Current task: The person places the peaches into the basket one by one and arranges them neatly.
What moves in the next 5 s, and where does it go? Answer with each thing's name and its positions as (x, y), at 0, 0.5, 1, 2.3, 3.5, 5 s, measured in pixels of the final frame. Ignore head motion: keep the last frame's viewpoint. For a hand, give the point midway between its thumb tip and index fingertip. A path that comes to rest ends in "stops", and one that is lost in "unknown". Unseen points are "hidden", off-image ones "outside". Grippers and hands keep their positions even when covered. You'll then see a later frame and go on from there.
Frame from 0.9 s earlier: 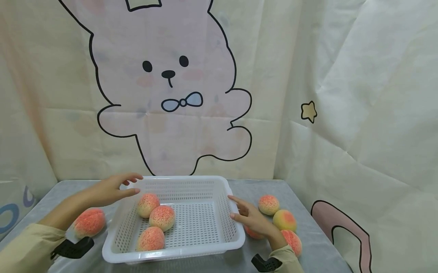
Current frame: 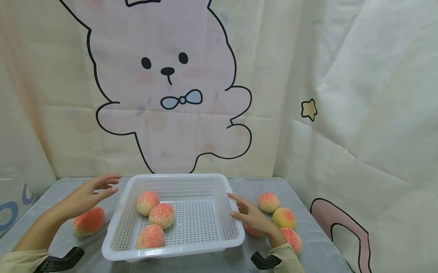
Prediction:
pink peach with a crease: (89, 221) (89, 221) (89, 221) (89, 221) (90, 219) (87, 209)
left hand: (122, 184) (112, 187) (102, 188) (94, 211) (97, 216) (94, 206)

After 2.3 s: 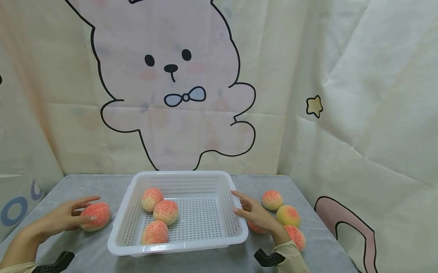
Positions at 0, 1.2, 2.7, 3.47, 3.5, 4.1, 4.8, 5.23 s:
pink peach with a crease: (95, 216) (96, 215) (94, 205) (96, 190) (97, 189) (107, 179) (117, 170) (129, 168)
left hand: (100, 208) (102, 212) (99, 202) (102, 186) (103, 186) (112, 176) (123, 167) (135, 165)

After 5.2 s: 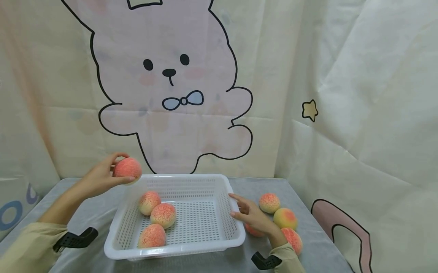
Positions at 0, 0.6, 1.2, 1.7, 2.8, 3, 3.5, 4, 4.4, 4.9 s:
pink peach with a crease: (127, 171) (136, 168) (149, 166) (158, 170) (172, 186) (171, 187) (173, 191) (174, 192) (175, 196) (176, 199)
left hand: (133, 168) (142, 166) (154, 164) (163, 169) (177, 186) (176, 189) (177, 190) (179, 191) (177, 195) (178, 199)

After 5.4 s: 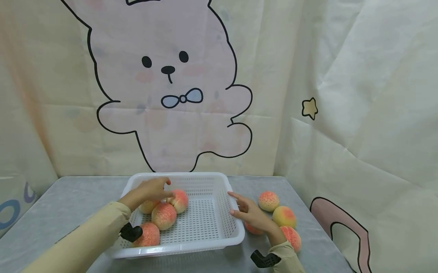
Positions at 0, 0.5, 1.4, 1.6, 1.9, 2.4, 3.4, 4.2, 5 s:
left hand: (174, 193) (172, 188) (162, 183) (160, 182) (155, 181) (143, 178) (122, 186) (130, 197) (129, 197)
right hand: (231, 203) (231, 203) (232, 203) (232, 203) (232, 203) (232, 203) (232, 203) (249, 195) (254, 224)

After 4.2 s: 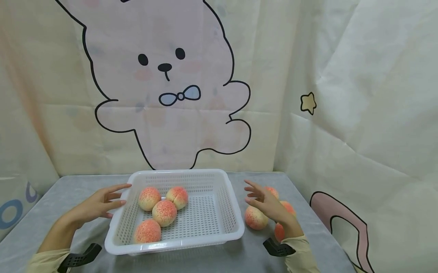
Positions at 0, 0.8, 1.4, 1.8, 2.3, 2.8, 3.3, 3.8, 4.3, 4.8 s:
pink peach with pale yellow underside: (257, 218) (257, 213) (258, 210) (259, 210) (257, 202) (253, 189) (242, 180) (226, 177) (211, 173) (203, 174)
right hand: (248, 191) (253, 219) (255, 213) (256, 212) (257, 202) (254, 189) (243, 178) (227, 175) (213, 169) (205, 171)

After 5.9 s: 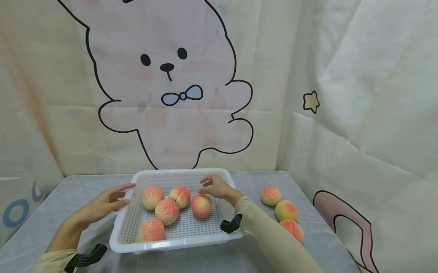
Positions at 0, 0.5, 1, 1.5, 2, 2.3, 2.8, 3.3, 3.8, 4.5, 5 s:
pink peach with pale yellow underside: (202, 206) (191, 213) (193, 213) (202, 204) (202, 193) stops
right hand: (201, 190) (197, 208) (196, 210) (200, 203) (200, 192) (199, 192) (205, 185) (225, 178) (254, 185) (277, 203) (295, 218)

